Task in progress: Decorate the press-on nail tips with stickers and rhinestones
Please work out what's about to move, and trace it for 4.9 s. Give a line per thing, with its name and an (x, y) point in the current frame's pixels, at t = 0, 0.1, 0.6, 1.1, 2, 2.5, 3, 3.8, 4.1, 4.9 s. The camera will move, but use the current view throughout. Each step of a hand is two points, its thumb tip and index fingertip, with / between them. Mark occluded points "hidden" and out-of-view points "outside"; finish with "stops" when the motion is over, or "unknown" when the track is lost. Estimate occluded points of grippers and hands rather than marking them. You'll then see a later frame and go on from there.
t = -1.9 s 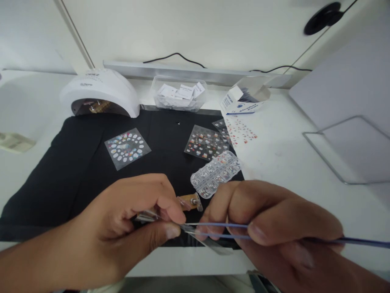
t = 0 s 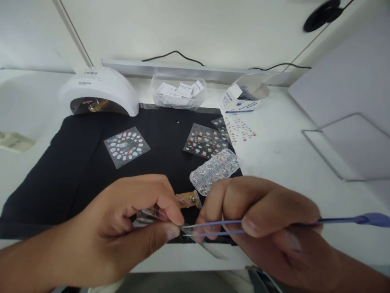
blue tweezers: hidden (283, 225) hidden (279, 224) hidden hidden hidden hidden (285, 205) (269, 201)
clear sticker sheet with silver outline designs: (183, 230) (183, 230) (183, 228) (184, 229) (167, 214) (173, 209) (181, 216) (188, 209) (188, 212) (191, 224)
left hand: (171, 220)/(180, 233) (170, 220)/(179, 233) (168, 221)/(178, 232) (171, 222)/(179, 233) (166, 202)/(168, 199) (165, 187)/(167, 184) (171, 201)/(176, 201) (175, 210)/(187, 208) (176, 212)/(189, 214) (183, 225)/(191, 226)

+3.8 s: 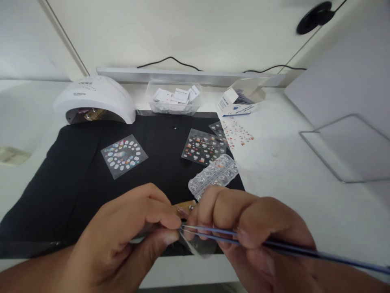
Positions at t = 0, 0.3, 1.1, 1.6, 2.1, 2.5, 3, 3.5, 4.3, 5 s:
blue tweezers: hidden (279, 232) (263, 223) (251, 223) (242, 223) (240, 225) (250, 225) (245, 224) (244, 223) (241, 225)
clear sticker sheet with silver outline designs: (182, 230) (183, 233) (186, 247) (187, 263) (187, 277) (186, 280) stops
left hand: (171, 227)/(182, 226) (172, 229)/(185, 233) (179, 245)/(187, 248) (182, 260)/(189, 264) (183, 268)/(196, 284) (185, 272)/(199, 284) (185, 278)/(202, 290) (183, 279)/outside (184, 276)/outside (181, 271)/(195, 287)

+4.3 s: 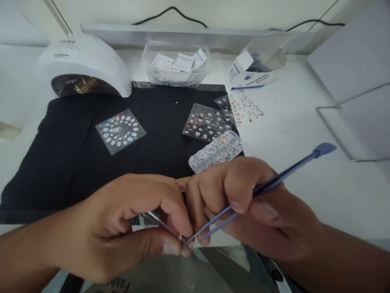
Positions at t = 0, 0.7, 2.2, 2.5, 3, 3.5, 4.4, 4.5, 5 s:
clear sticker sheet with silver outline designs: (185, 246) (185, 247) (182, 197) (184, 196) (180, 197) (189, 158) (188, 174) (189, 174) (191, 178)
left hand: (185, 242)/(204, 260) (182, 238)/(196, 252) (171, 186)/(164, 166) (175, 205)/(183, 163) (171, 179)/(176, 157) (172, 172)/(164, 156) (166, 196)/(191, 167) (168, 196)/(194, 166) (172, 205)/(184, 158)

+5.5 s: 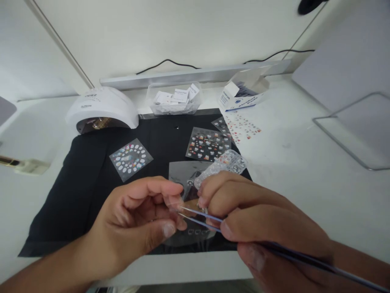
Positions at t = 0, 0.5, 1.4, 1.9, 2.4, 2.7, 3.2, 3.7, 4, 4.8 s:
blue tweezers: (288, 251) (289, 252) (288, 252) (289, 254) (290, 255) hidden (274, 221) hidden hidden (265, 226)
clear sticker sheet with silver outline designs: (191, 205) (192, 205) (192, 205) (192, 205) (192, 206) (191, 205) (191, 200) (188, 197) (187, 197) (187, 201)
left hand: (178, 227)/(182, 188) (179, 222)/(183, 191) (179, 223)/(183, 193) (184, 221)/(187, 194) (183, 221)/(187, 195) (179, 219)/(186, 196) (174, 229)/(191, 200) (172, 214)/(185, 204) (173, 213)/(183, 207) (176, 216)/(186, 214)
right hand: (241, 242)/(223, 255) (230, 239)/(224, 256) (244, 242)/(225, 263) (237, 240)/(224, 263) (236, 250)/(225, 268) unknown

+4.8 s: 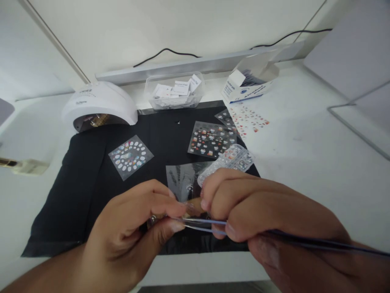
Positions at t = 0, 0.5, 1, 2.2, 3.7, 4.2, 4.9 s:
clear sticker sheet with silver outline designs: (190, 203) (189, 206) (190, 207) (189, 207) (195, 205) (192, 159) (175, 190)
left hand: (178, 219)/(189, 217) (177, 221)/(186, 220) (177, 225)/(188, 226) (178, 222)/(187, 224) (174, 214)/(181, 203) (153, 208)/(138, 138) (160, 178)/(157, 172)

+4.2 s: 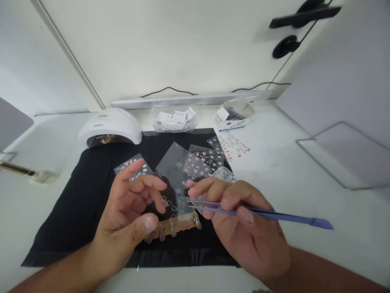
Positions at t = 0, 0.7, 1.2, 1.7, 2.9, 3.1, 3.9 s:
blue tweezers: (259, 213) (281, 213) (248, 241) (228, 246) (222, 228) (220, 225) (223, 217)
clear sticker sheet with silver outline designs: (181, 179) (169, 202) (169, 222) (169, 222) (172, 220) (172, 221) (176, 230)
left hand: (154, 211)/(146, 162) (158, 192)/(157, 187) (160, 212)/(169, 197) (169, 224)/(180, 216) (170, 217)/(177, 224) (171, 221)/(178, 225) (171, 230)/(179, 237)
right hand: (239, 207)/(224, 214) (243, 210)/(222, 215) (222, 252)/(195, 264) (227, 252)/(198, 247) (212, 230)/(188, 231) (209, 226)/(188, 229) (215, 230)/(200, 251)

